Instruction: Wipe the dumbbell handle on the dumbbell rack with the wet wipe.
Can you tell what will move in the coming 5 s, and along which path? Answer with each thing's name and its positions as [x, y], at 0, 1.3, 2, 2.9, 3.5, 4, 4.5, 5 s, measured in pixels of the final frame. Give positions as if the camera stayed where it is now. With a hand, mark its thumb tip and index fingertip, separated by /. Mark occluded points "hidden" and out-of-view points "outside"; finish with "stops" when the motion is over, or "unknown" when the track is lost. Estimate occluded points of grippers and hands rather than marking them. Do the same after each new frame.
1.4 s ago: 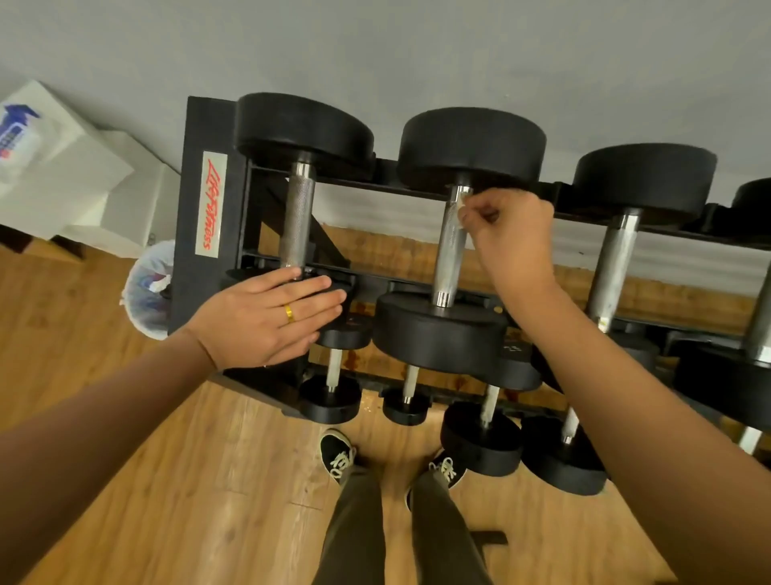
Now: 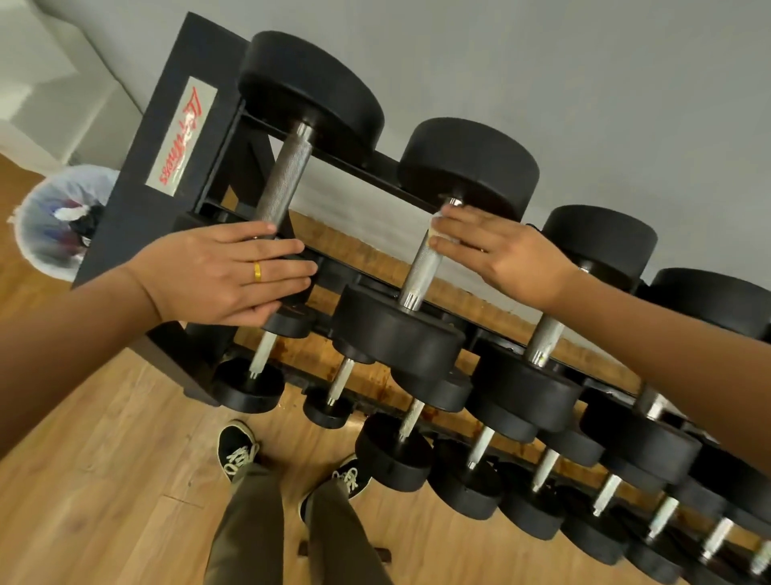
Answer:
right hand: [473, 248]/[437, 232] [464, 281]/[421, 261] [480, 254]/[435, 229] [485, 245]/[434, 221] [447, 289]/[404, 254] [417, 269]/[408, 233] [395, 271]/[402, 234] [397, 242]/[411, 220]

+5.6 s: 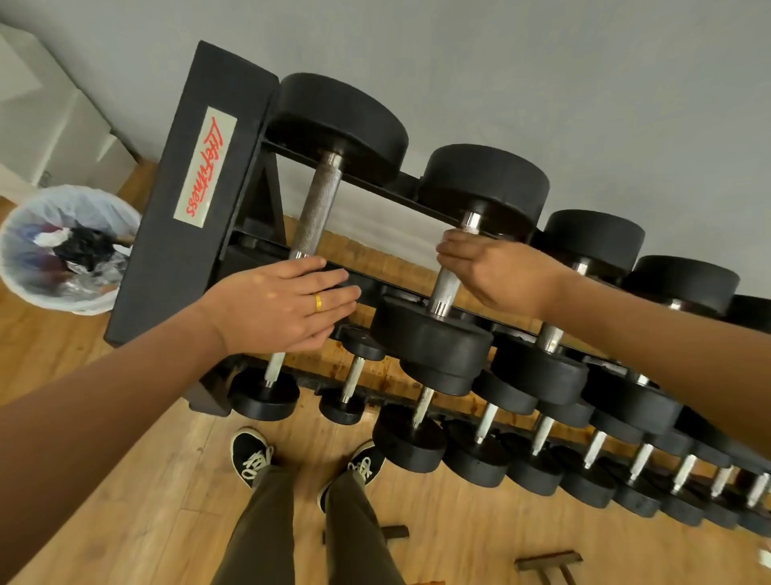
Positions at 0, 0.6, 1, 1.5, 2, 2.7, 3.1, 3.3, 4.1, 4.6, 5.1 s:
small crumpled wet wipe: hidden [530, 271] [604, 305] [587, 284] [592, 280] [590, 282] [576, 276] [577, 285] [577, 305] [569, 319] [589, 295]
left hand: [333, 319]/[352, 294] [401, 331]/[399, 312] [495, 296]/[487, 274] [469, 292]/[463, 273] [541, 226]/[541, 201] [526, 252]/[534, 215] [527, 246]/[536, 215] [524, 245]/[534, 216] [529, 246]/[537, 216] stops
right hand: [466, 280]/[443, 254] [533, 283]/[533, 259] [611, 310]/[611, 292] [586, 289]/[588, 273] [602, 287]/[591, 276] [592, 283]/[593, 276] [576, 280]/[574, 272] [579, 280]/[577, 272] [576, 306]/[582, 298] [570, 320]/[570, 313] [589, 301]/[591, 292]

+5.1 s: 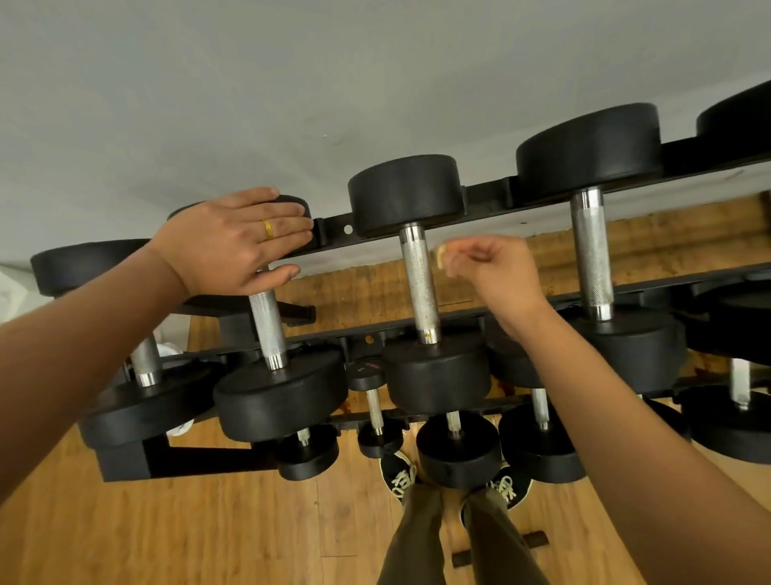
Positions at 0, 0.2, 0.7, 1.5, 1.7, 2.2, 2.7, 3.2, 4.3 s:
small crumpled wet wipe: [441, 256] [427, 231] [427, 242] [435, 285] [422, 236] [420, 240] [424, 262] [431, 305] [414, 240]
right hand: [447, 261]/[441, 251] [432, 236]/[428, 230] [429, 243]/[425, 241] [438, 283]/[435, 284] [427, 235]/[424, 232] [423, 237]/[420, 238] [426, 260]/[424, 261] [434, 305]/[434, 304] [418, 235]/[415, 235]

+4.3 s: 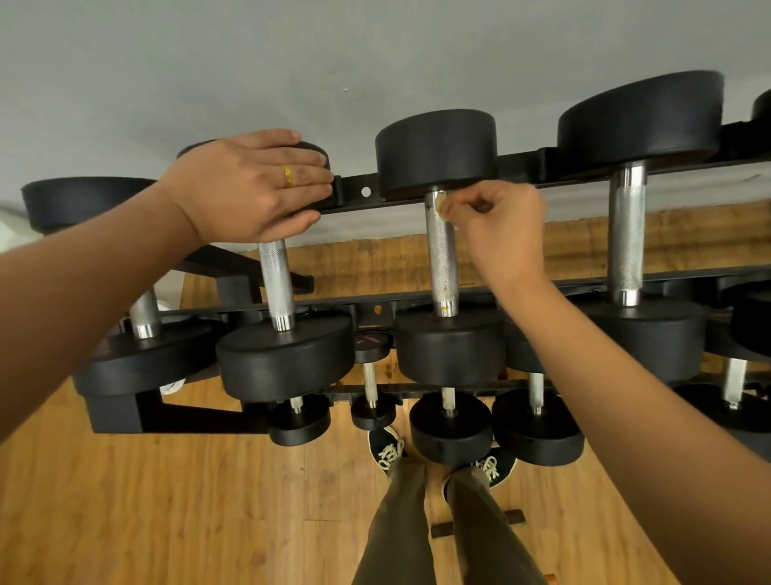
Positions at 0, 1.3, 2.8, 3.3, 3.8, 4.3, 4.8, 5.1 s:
small crumpled wet wipe: [441, 205] [458, 240] [424, 239] [426, 240] [422, 257] [418, 274] [421, 292] [411, 234]
right hand: [446, 200]/[443, 200] [468, 238]/[459, 227] [482, 250]/[428, 232] [507, 276]/[427, 261] [468, 249]/[414, 217] [468, 306]/[411, 284] [479, 312]/[420, 307] [464, 257]/[408, 240]

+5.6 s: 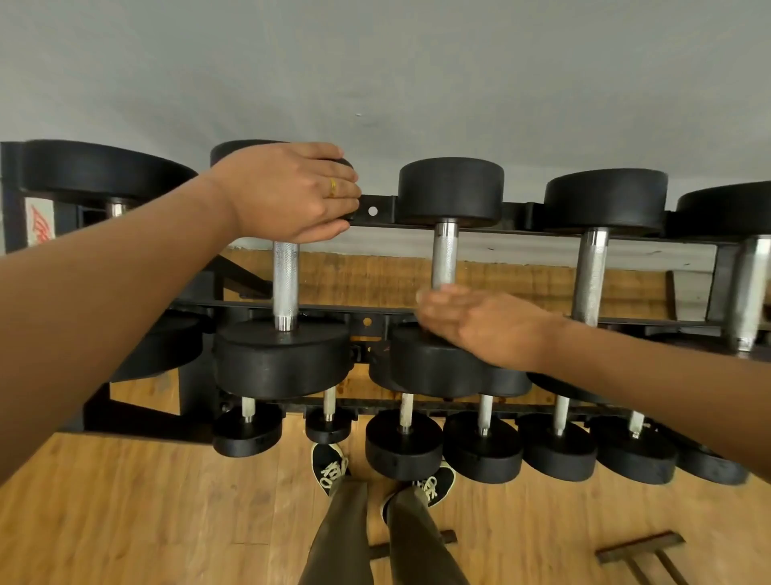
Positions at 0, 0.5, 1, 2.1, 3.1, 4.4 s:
small crumpled wet wipe: [420, 296] [431, 271] [441, 247] [617, 247] [598, 243] [607, 260]
left hand: [348, 215]/[352, 188] [348, 215]/[351, 188] [349, 222]/[349, 196] [505, 226]/[504, 207] stops
right hand: [462, 329]/[416, 306] [470, 302]/[427, 269] [473, 281]/[444, 250] [621, 256]/[617, 237] [601, 254]/[595, 240] [606, 258]/[607, 249]

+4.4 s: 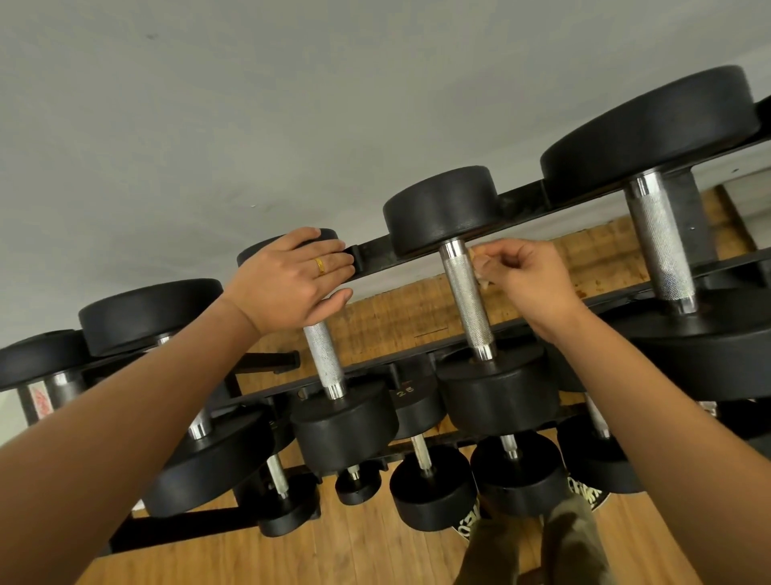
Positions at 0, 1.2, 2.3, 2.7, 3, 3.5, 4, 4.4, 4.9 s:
small crumpled wet wipe: [477, 265] [474, 247] [478, 272] [486, 306] [491, 312] [473, 273] [485, 316] [487, 326] [487, 340]
right hand: [478, 263]/[470, 256] [481, 245]/[477, 239] [480, 274]/[475, 274] [486, 306]/[483, 306] [494, 315]/[490, 314] [475, 273]/[472, 271] [484, 318]/[485, 315] [486, 329]/[486, 326] [491, 344]/[489, 342]

